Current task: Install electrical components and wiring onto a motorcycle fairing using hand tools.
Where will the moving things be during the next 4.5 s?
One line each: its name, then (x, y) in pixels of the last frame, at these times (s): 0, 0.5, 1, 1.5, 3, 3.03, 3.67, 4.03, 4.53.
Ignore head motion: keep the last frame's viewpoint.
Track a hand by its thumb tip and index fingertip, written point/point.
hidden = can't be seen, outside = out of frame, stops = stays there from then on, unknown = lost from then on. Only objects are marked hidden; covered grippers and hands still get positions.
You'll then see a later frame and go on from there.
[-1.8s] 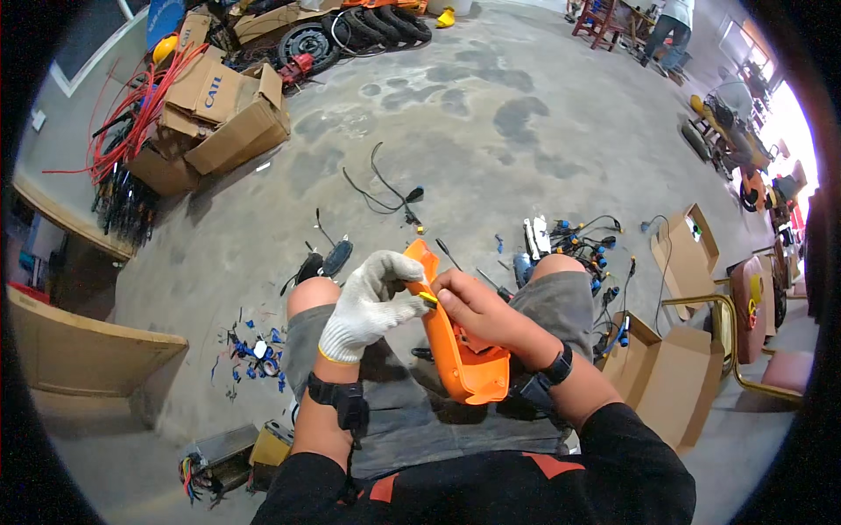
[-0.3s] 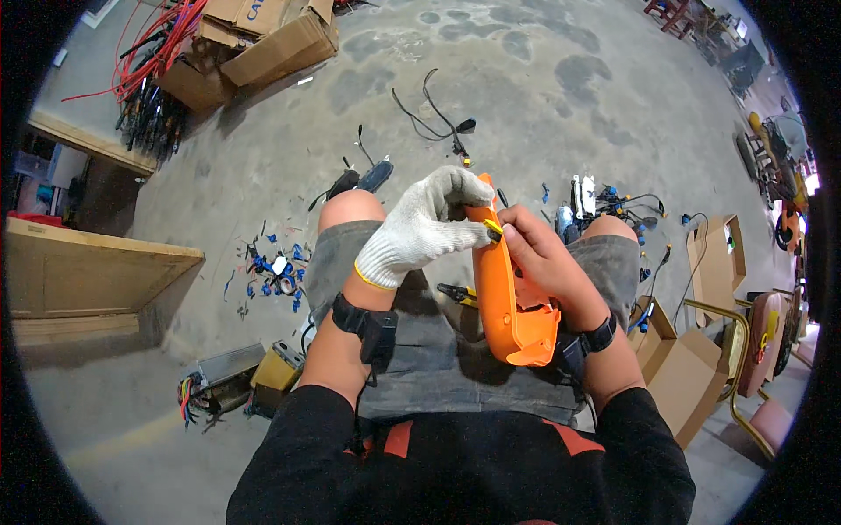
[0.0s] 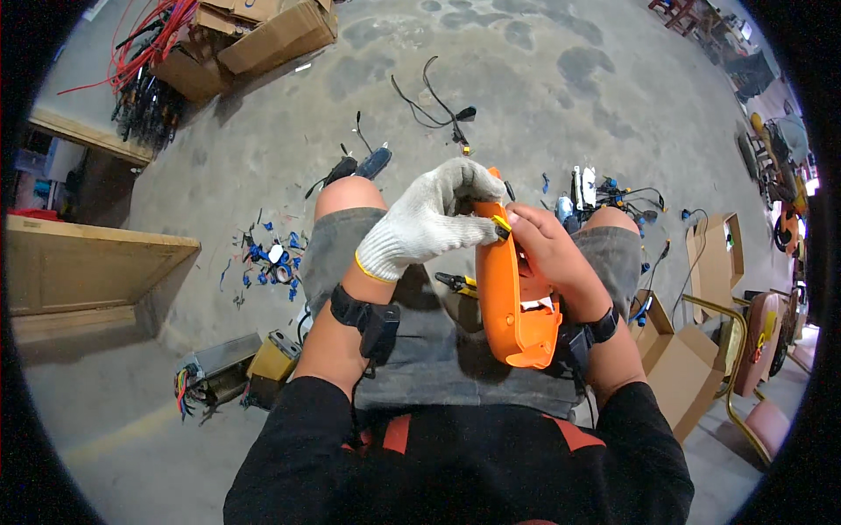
orange plastic fairing: (510, 281) (508, 275) (508, 274) (507, 283) (497, 267) stops
small amber turn signal light: (502, 226) (497, 222) (496, 220) (499, 226) (470, 214) (470, 213) (461, 208) (458, 213) (466, 214)
left hand: (494, 234)/(493, 192) (487, 231)/(487, 187) (489, 230)/(488, 185) (490, 232)/(488, 188) (468, 225)/(463, 187) (466, 225)/(461, 186) (456, 223)/(453, 182) (450, 226)/(456, 183) (460, 227)/(455, 184)
right hand: (505, 218)/(499, 235) (505, 217)/(498, 226) (505, 214)/(498, 224) (505, 215)/(496, 227) (484, 216)/(473, 228) (486, 217)/(473, 227) (477, 212)/(468, 218) (472, 215)/(464, 225) (482, 220)/(472, 222)

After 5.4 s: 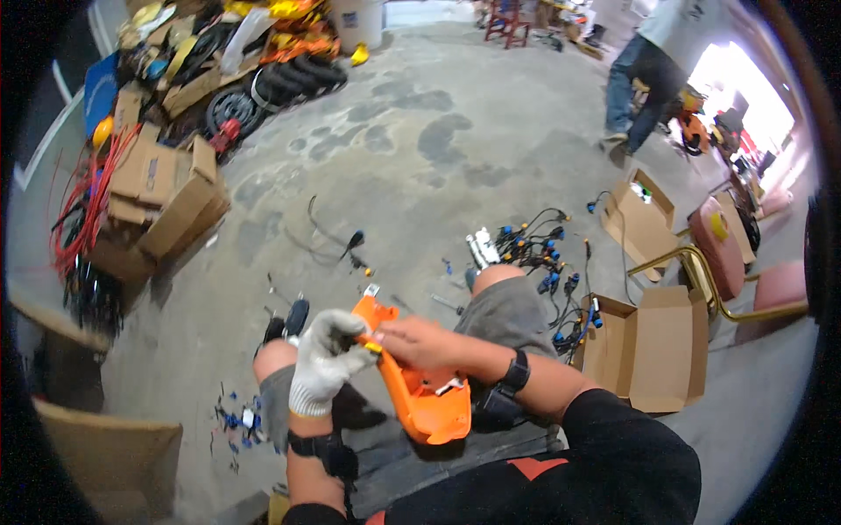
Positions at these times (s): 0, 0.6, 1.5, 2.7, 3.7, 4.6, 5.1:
orange plastic fairing: (410, 381) (413, 375) (389, 354) (400, 361) (409, 357) (405, 344) (397, 336)
small amber turn signal light: (372, 348) (382, 337) (367, 320) (379, 323) (390, 327) (393, 319) (411, 297)
left hand: (370, 355)/(354, 327) (378, 347)/(359, 314) (357, 326)/(350, 299) (364, 325)/(365, 307) (380, 333)/(376, 319) (385, 336)/(379, 322) (374, 328)/(375, 314)
right hand: (375, 340)/(382, 347) (387, 331)/(390, 339) (389, 342)/(406, 349) (378, 335)/(378, 323) (397, 339)/(383, 316) (398, 323)/(383, 305) (415, 310)/(404, 292)

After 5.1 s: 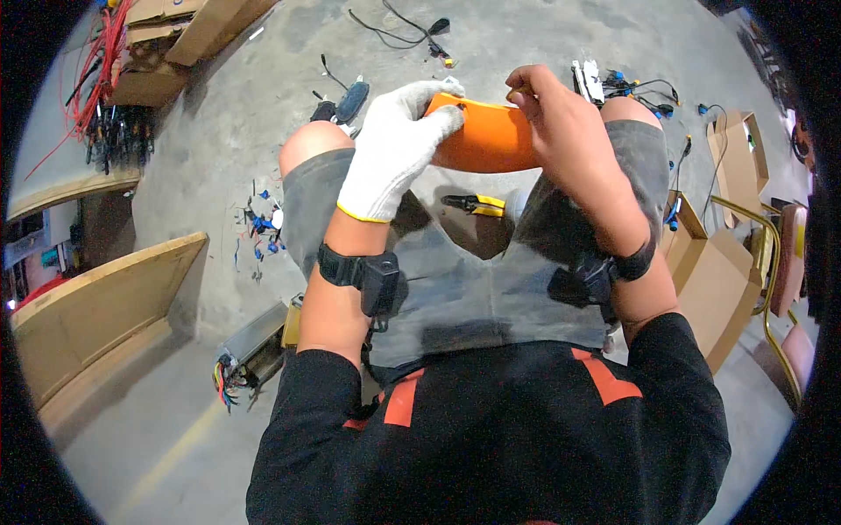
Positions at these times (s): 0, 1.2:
small amber turn signal light: (519, 89) (527, 55)
right hand: (519, 108)/(511, 80) (538, 56)/(539, 39)

